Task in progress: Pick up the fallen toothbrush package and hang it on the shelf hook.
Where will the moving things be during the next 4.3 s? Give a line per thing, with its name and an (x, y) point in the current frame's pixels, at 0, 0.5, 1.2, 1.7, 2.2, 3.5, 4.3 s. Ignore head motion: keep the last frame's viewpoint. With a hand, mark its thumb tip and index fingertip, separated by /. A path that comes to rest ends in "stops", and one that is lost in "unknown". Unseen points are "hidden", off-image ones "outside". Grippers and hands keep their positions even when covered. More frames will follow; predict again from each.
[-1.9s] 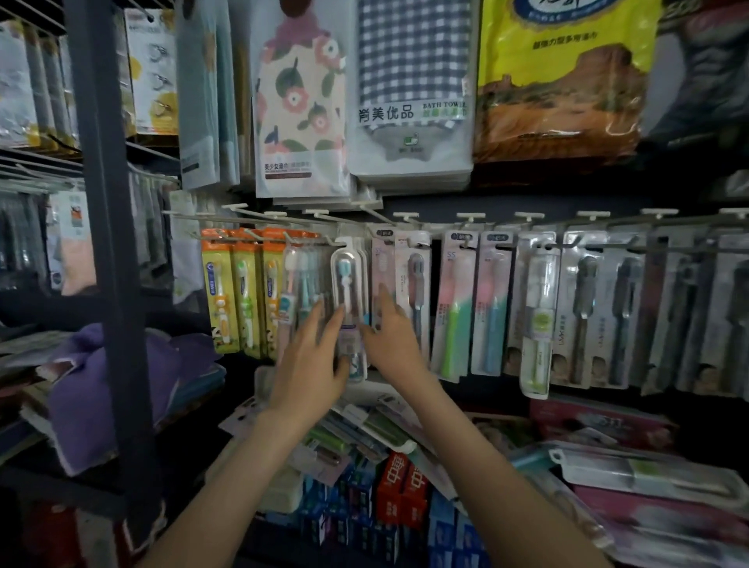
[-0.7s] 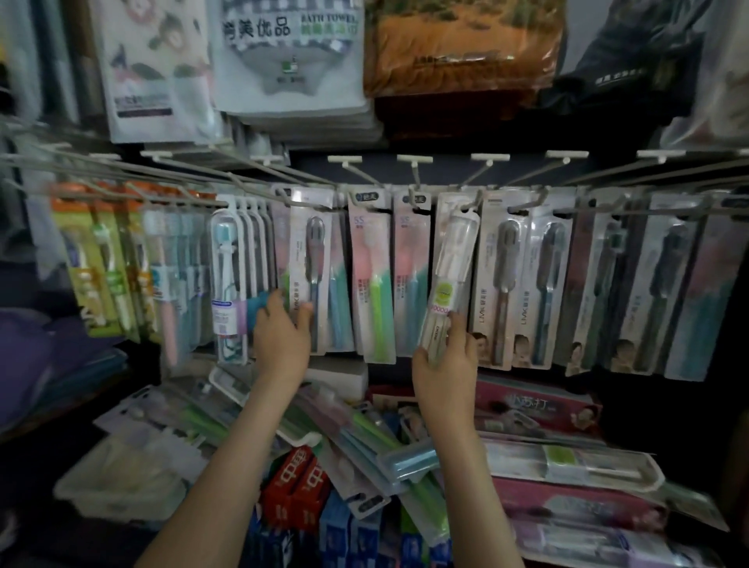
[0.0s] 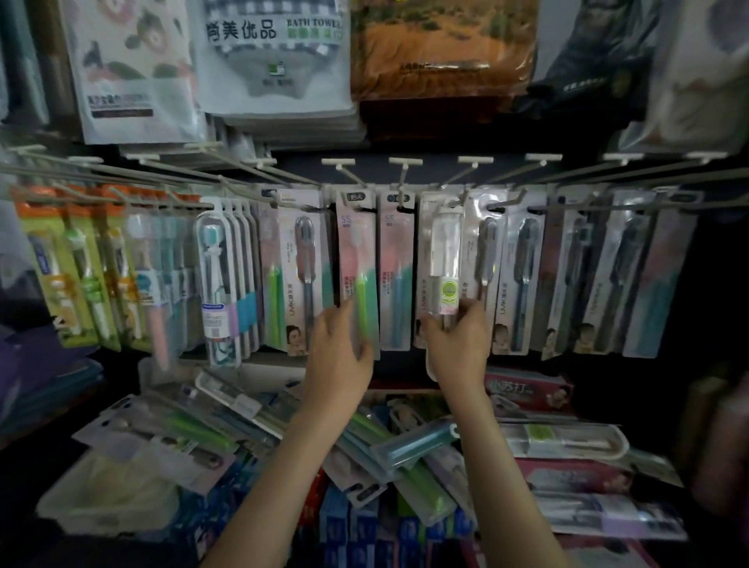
clear toothbrush case with green label and green brush: (446, 287) (464, 275) (320, 426) (268, 427) stops
pink and teal pack with green toothbrush: (273, 272) (273, 272) (273, 272) (273, 272) (268, 263) (237, 278) (182, 284)
left hand: (366, 335)/(351, 289) (399, 377)/(396, 325) (287, 428)/(274, 380) (240, 325)/(208, 275) (231, 333)/(205, 271) (241, 321)/(212, 270) (151, 322)/(170, 277)
right hand: (426, 314)/(452, 303) (430, 310)/(464, 291) (372, 431)/(359, 392) (280, 320)/(284, 271) (261, 293)/(294, 247) (240, 310)/(261, 250) (296, 293)/(302, 246)

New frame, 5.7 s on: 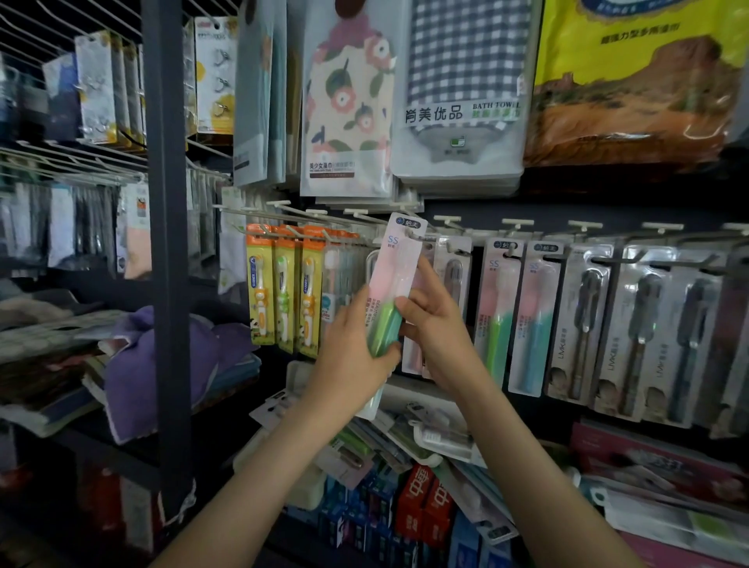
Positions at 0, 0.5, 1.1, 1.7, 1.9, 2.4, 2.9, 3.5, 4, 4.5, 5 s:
pink and teal pack with green toothbrush: (389, 310) (389, 315) (370, 325) (548, 427) (572, 461) (580, 462) (599, 465) stops
pink pack with pink toothbrush: (413, 345) (413, 345) (413, 345) (413, 345) (413, 345) (413, 345) (413, 345) (413, 345) (413, 345) (413, 345) (391, 288)
left hand: (401, 340)/(368, 278) (410, 332)/(370, 270) (399, 339)/(373, 285) (457, 453)/(448, 409) (504, 466)/(493, 416) (507, 463)/(499, 423) (480, 431)/(474, 394) (474, 519)/(472, 473) outside/(475, 567) (354, 396)/(363, 344) (379, 351)/(381, 297)
right hand: (396, 299)/(407, 249) (397, 294)/(399, 249) (385, 297)/(387, 243) (535, 401)/(520, 391) (551, 433)/(544, 427) (539, 438)/(524, 419) (520, 402)/(510, 387) (506, 513)/(500, 485) outside (422, 381)/(431, 333) (405, 313)/(444, 294)

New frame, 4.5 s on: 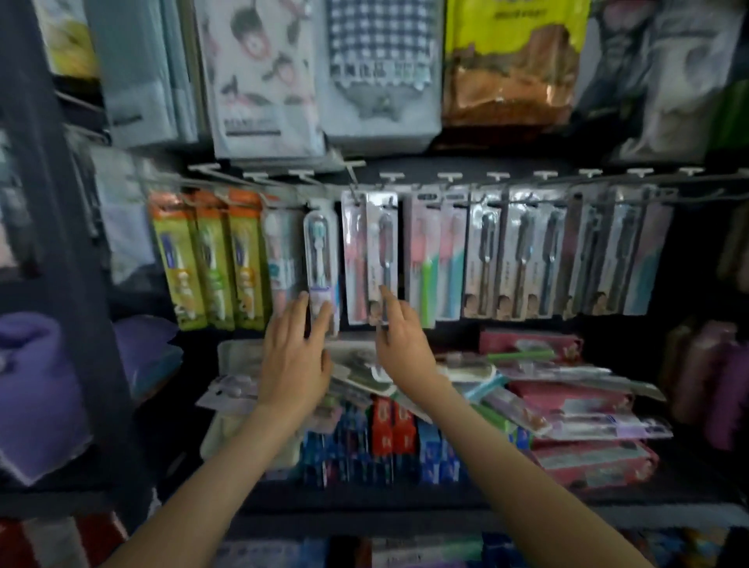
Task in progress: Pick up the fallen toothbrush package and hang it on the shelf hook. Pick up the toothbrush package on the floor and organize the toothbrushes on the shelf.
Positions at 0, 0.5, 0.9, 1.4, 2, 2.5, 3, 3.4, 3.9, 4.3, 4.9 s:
clear toothbrush case with green label and gold brush: (604, 365) (604, 365) (604, 365) (604, 365) (604, 365) (604, 365) (604, 365) (604, 365) (604, 365) outside outside
pink pack with pink toothbrush: (355, 258) (358, 251) (352, 251) (372, 254) (436, 307) (520, 358) (563, 377) hidden hidden hidden hidden
left hand: (321, 354)/(322, 305) (329, 310)/(326, 259) (321, 315)/(320, 259) (333, 321)/(328, 268) (410, 351)/(392, 326) (505, 389)/(489, 358) outside/(684, 554) outside outside outside outside
right hand: (382, 325)/(383, 283) (344, 271)/(377, 249) (348, 278)/(372, 244) (375, 287)/(392, 245) (467, 328)/(449, 287) (532, 367)/(517, 338) outside/(696, 543) outside outside outside outside

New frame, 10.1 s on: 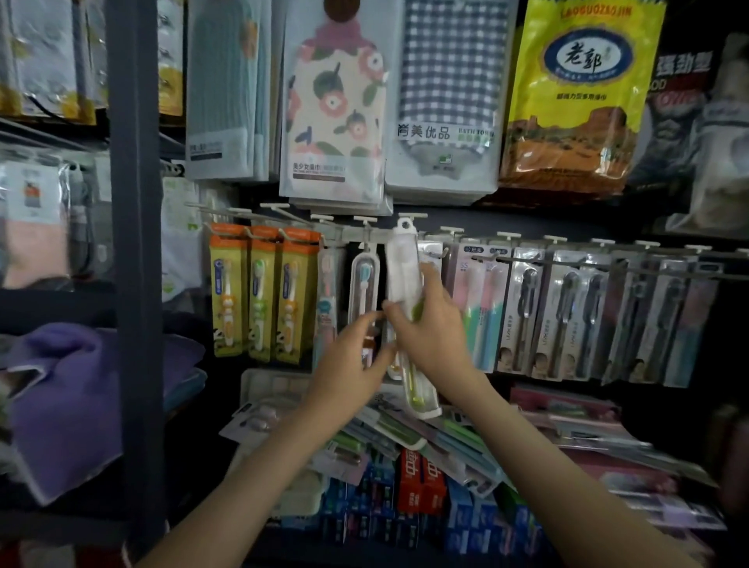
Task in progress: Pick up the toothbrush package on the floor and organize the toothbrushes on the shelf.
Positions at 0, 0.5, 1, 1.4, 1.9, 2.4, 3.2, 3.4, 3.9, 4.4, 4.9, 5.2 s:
clear toothbrush case with green label and green brush: (412, 319) (393, 378) (343, 354) (348, 360) (450, 435) (492, 461) (454, 480) (463, 460) (464, 441) (467, 438) (488, 446) (502, 460)
white pack with gray toothbrush: (433, 281) (433, 281) (433, 281) (433, 301) (481, 325) (488, 310) (495, 434) (482, 433) (462, 422) (468, 426) (470, 423) (459, 446)
left hand: (393, 341)/(389, 312) (398, 382)/(391, 352) (344, 360)/(332, 333) (347, 374)/(338, 356) (399, 413)/(388, 390) (431, 423)/(422, 412) (445, 451)/(401, 423) (445, 431)/(396, 400) (431, 409)/(397, 393) (453, 423)/(426, 400) (458, 419)/(447, 409) (405, 361)/(412, 319)
right hand: (387, 298)/(415, 259) (361, 357)/(369, 352) (410, 322)/(445, 296) (415, 326)/(444, 284) (455, 350)/(472, 296) (483, 339)/(471, 280) (513, 463)/(493, 417) (501, 447)/(473, 410) (470, 429)/(451, 405) (471, 434)/(458, 412) (480, 427)/(467, 408) (448, 363)/(440, 332)

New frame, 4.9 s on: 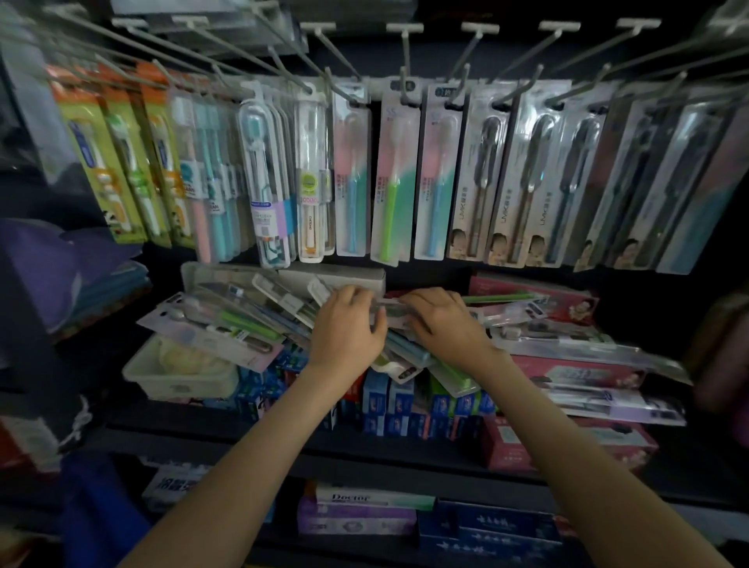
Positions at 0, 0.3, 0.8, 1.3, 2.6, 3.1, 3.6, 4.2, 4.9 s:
clear toothbrush case with green label and green brush: (365, 331) (367, 352) stops
white pack with gray toothbrush: (404, 314) (391, 337) (391, 337) (391, 337) (391, 337) (438, 361) (426, 358) (402, 340) hidden
pink and teal pack with blue toothbrush: (351, 170) (351, 170) (350, 159) (334, 154) (425, 302) (442, 302) stops
left hand: (379, 308)/(370, 298) (322, 244)/(323, 192) (295, 222)/(304, 156) (308, 220)/(305, 157) (372, 319)/(373, 302) (358, 297)/(352, 292) (381, 317)/(369, 291) (318, 227)/(327, 155) (298, 194)/(312, 143)
right hand: (412, 318)/(402, 298) (365, 244)/(356, 206) (341, 186)/(371, 135) (322, 174)/(353, 137) (416, 308)/(408, 282) (406, 334)/(401, 296) (401, 335)/(392, 302) (346, 204)/(360, 152) (327, 182)/(363, 136)

